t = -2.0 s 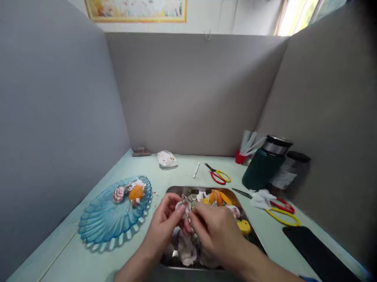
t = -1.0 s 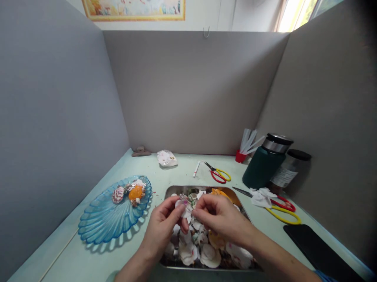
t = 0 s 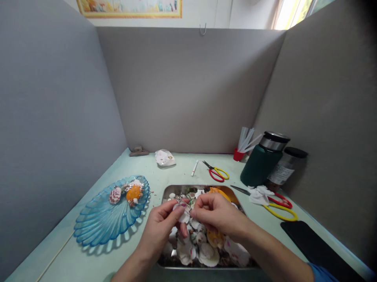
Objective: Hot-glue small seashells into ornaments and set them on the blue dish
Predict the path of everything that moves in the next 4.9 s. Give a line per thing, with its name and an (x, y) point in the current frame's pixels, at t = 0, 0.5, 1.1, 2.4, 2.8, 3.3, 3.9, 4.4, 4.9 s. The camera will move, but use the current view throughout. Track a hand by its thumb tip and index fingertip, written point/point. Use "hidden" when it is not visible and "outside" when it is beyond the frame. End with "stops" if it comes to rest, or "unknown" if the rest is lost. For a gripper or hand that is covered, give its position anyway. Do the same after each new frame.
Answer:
white and pink seashell ornament: (182, 208) (182, 207) (181, 205) (181, 210) (182, 208) (181, 212) (180, 205) (179, 220) (183, 210)
left hand: (185, 206)/(190, 200) (186, 206)/(190, 203) (182, 202)/(186, 198) (185, 206)/(187, 206) (184, 203)/(186, 197) (182, 202)/(182, 206) (183, 206)/(184, 200) (183, 209)/(191, 197) (178, 200)/(184, 201)
right hand: (191, 212)/(200, 217) (192, 214)/(199, 218) (190, 210)/(195, 216) (188, 211)/(197, 219) (190, 208)/(197, 218) (189, 212)/(196, 221) (190, 207)/(199, 217) (191, 219)/(178, 210) (189, 208)/(191, 214)

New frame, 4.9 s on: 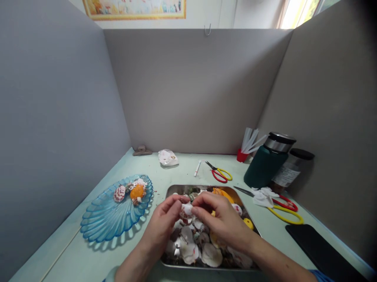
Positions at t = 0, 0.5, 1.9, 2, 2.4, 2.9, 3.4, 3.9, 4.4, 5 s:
white and pink seashell ornament: (187, 210) (185, 209) (181, 208) (181, 208) (181, 208) (185, 206) (185, 200) (184, 205) (185, 209) (186, 205)
left hand: (181, 200)/(187, 200) (189, 207)/(186, 205) (188, 207)/(185, 204) (187, 207)/(185, 204) (186, 207)/(182, 204) (189, 207)/(185, 200) (187, 207)/(185, 190) (188, 206)/(186, 202) (189, 208)/(186, 207) (193, 212)/(190, 203)
right hand: (193, 207)/(194, 214) (192, 208)/(195, 217) (200, 203)/(197, 209) (198, 205)/(199, 214) (196, 202)/(201, 214) (196, 206)/(195, 210) (195, 211)/(189, 210) (196, 204)/(194, 211) (192, 208)/(193, 214) (194, 204)/(195, 208)

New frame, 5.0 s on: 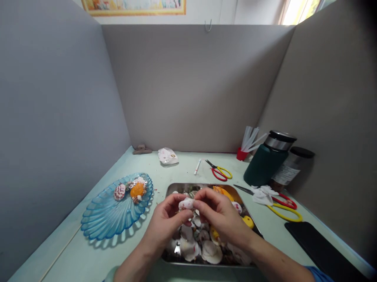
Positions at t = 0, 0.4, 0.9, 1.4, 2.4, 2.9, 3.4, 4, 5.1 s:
white and pink seashell ornament: (187, 204) (184, 204) (185, 203) (188, 205) (185, 206) (184, 212) (182, 210) (182, 212) (185, 208)
left hand: (193, 210)/(190, 201) (188, 204)/(186, 203) (189, 204)/(188, 196) (185, 203)/(191, 194) (185, 199)/(190, 207) (186, 205)/(188, 213) (189, 205)/(189, 212) (184, 199)/(187, 214) (188, 202)/(189, 208)
right hand: (194, 202)/(195, 207) (191, 205)/(194, 211) (194, 204)/(195, 210) (187, 222)/(189, 213) (195, 203)/(196, 207) (193, 211)/(194, 216) (192, 210)/(196, 215) (192, 213)/(189, 214) (194, 208)/(191, 207)

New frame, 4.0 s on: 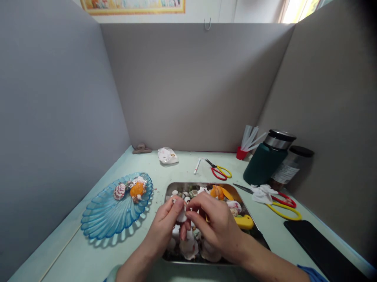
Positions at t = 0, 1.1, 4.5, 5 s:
white and pink seashell ornament: (182, 211) (185, 207) (183, 201) (184, 201)
left hand: (183, 198)/(186, 213) (188, 202)/(188, 207) (188, 203)/(181, 195) (188, 204)/(181, 195)

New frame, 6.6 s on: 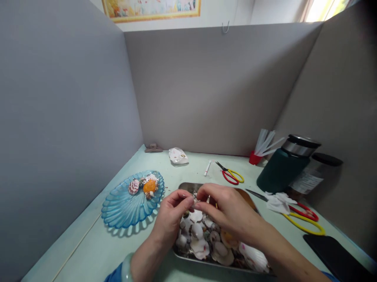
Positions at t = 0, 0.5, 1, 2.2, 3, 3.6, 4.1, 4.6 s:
white and pink seashell ornament: (194, 204) (195, 202) (196, 192) hidden (131, 187) (131, 186) (132, 185) (131, 189)
left hand: (193, 197)/(192, 200) (195, 200)/(193, 203) (196, 196)/(196, 189) unknown
right hand: (197, 202)/(200, 205) (197, 201)/(202, 209) (200, 193)/(206, 202) (234, 187)/(228, 187) (236, 183)/(232, 186) (232, 185)/(228, 188) (226, 196)/(227, 201) (247, 232)/(247, 226)

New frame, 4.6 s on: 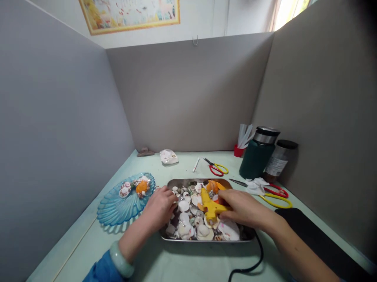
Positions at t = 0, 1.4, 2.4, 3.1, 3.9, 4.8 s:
yellow hot glue gun: (211, 207) (212, 204) (224, 182) (225, 181) (226, 181) (231, 178)
left hand: (176, 204)/(177, 206) (180, 191)/(177, 192) (186, 212)/(186, 217) (185, 202)/(185, 205) (189, 194)/(190, 195) (178, 208)/(174, 212)
right hand: (224, 212)/(225, 207) (223, 210)/(216, 204) (218, 195)/(211, 190) (218, 193)/(212, 188) (218, 193)/(213, 188) (224, 189)/(217, 184)

